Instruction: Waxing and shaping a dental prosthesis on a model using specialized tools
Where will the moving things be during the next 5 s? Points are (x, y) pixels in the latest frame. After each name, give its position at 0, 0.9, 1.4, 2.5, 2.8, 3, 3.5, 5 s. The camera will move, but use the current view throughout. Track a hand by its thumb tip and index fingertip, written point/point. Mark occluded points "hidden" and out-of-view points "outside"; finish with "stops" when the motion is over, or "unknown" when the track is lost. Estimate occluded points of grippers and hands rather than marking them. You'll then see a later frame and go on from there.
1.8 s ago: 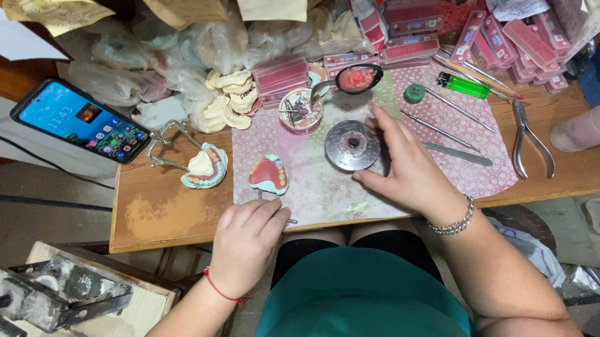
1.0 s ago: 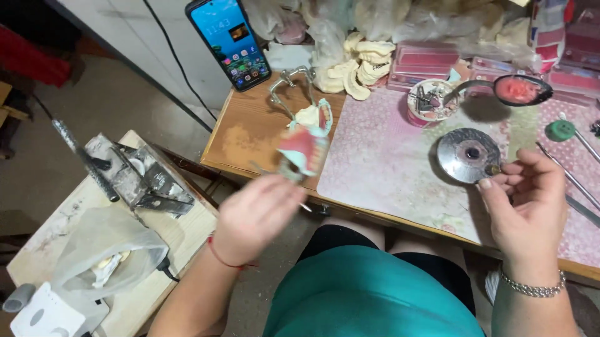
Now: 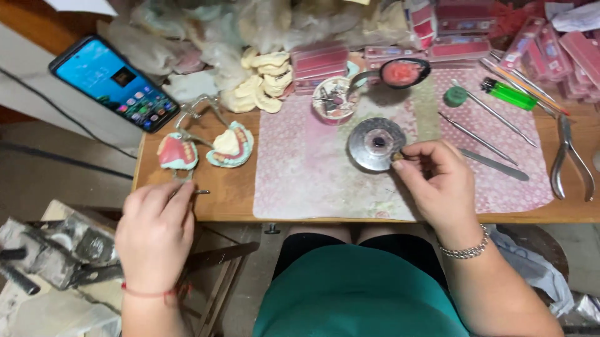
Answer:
left hand: (186, 199)/(191, 182) (370, 171)/(360, 120) (371, 171)/(360, 119) (374, 168)/(361, 117) (372, 168)/(361, 116) (373, 167)/(361, 116) (374, 166)/(364, 115) (374, 166)/(366, 114)
right hand: (396, 162)/(406, 153) (393, 156)/(405, 152) (392, 155)/(400, 151) (394, 153)/(410, 158) (394, 153)/(410, 150) (400, 158)/(396, 143) (392, 152)/(413, 148) (414, 115)/(403, 112)

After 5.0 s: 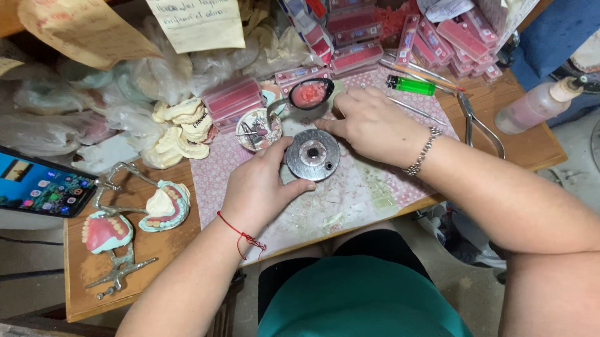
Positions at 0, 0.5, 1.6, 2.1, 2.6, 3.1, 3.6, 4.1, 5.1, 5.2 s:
small glass jar: hidden hidden hidden hidden hidden (315, 219) (259, 203) (253, 208) stops
plastic syringe with white plunger: hidden hidden hidden outside (190, 52) (337, 218) (383, 150) (393, 156) stops
left hand: (312, 187)/(291, 138) (318, 182)/(294, 137) (44, 142)/(17, 183) outside unknown
right hand: (334, 129)/(324, 128) (446, 215)/(455, 178) (320, 205)/(318, 194) (259, 327)/outside (275, 292)/(256, 270) (351, 233)/(353, 227) (402, 165)/(395, 157) (574, 188)/(566, 200) (443, 166)/(442, 166) (445, 164)/(443, 164)

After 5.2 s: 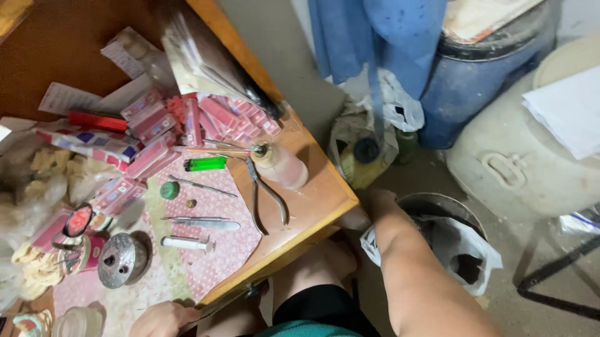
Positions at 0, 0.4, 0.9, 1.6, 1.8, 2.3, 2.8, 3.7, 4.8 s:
clear plastic bottle: hidden hidden (402, 293) outside outside outside outside outside outside
left hand: (199, 328)/(198, 327) outside/(193, 319) outside outside outside outside outside outside outside
right hand: (367, 184)/(371, 182) (367, 190)/(371, 189) (429, 331)/(464, 292) outside outside outside outside outside/(15, 319) outside

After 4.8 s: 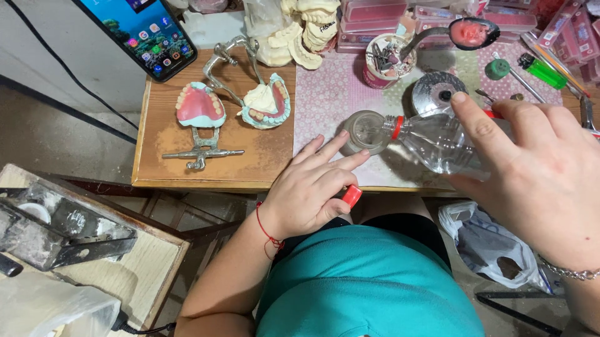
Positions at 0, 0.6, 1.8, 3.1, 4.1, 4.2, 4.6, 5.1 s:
clear plastic bottle: (448, 144) (449, 143) (465, 202) (548, 268) outside outside hidden hidden
red bottle cap: (352, 197) (351, 196) (412, 167) (495, 234) outside outside hidden hidden
left hand: (344, 211)/(353, 189) (342, 212)/(352, 189) (417, 175)/(397, 166) (596, 330)/(580, 290) (537, 242)/(560, 228) (510, 222)/(528, 207) (500, 212)/(496, 202) (343, 183)/(339, 191)
right hand: (454, 174)/(460, 96) (456, 173)/(462, 98) (444, 247)/(496, 151) (509, 302)/(579, 230) outside outside (499, 181)/(500, 180) (478, 180)/(475, 174)

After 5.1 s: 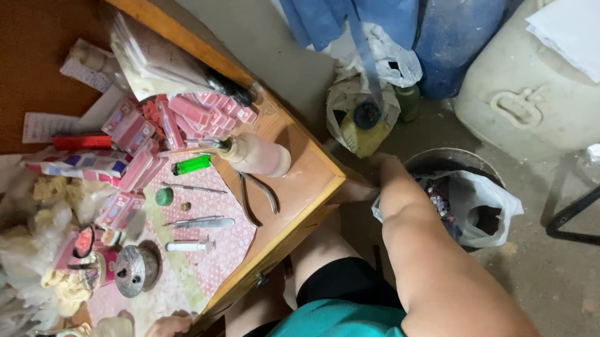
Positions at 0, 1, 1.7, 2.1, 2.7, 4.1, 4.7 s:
small glass jar: (114, 329) (114, 329) (114, 329) (109, 319) (115, 315) (114, 322) (116, 321)
plastic syringe with white plunger: (189, 246) (189, 246) (84, 335) outside outside (91, 290) (85, 295)
left hand: (189, 319)/(196, 324) outside outside outside outside outside outside
right hand: (362, 165)/(368, 153) (150, 279)/(140, 262) outside outside outside (70, 305)/(66, 301) (76, 304)/(42, 318)

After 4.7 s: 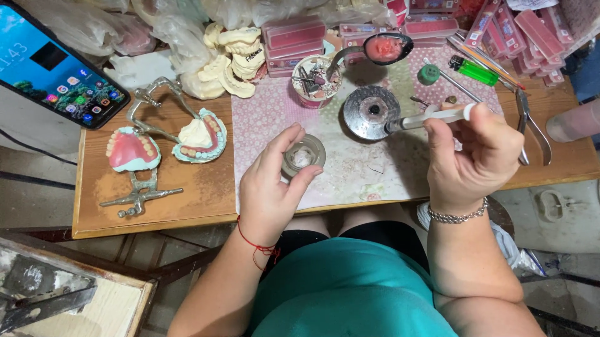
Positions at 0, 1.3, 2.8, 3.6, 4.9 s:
plastic syringe with white plunger: (433, 118) (345, 162) (465, 121) (401, 144) (362, 152)
left hand: (318, 168)/(297, 129) (310, 165)/(311, 151) (318, 167)/(295, 124) (318, 166)/(298, 128) (318, 167)/(304, 132)
right hand: (433, 121)/(478, 114) (385, 170)/(404, 163) (451, 119)/(565, 112) (413, 149)/(433, 147) (353, 161)/(375, 135)

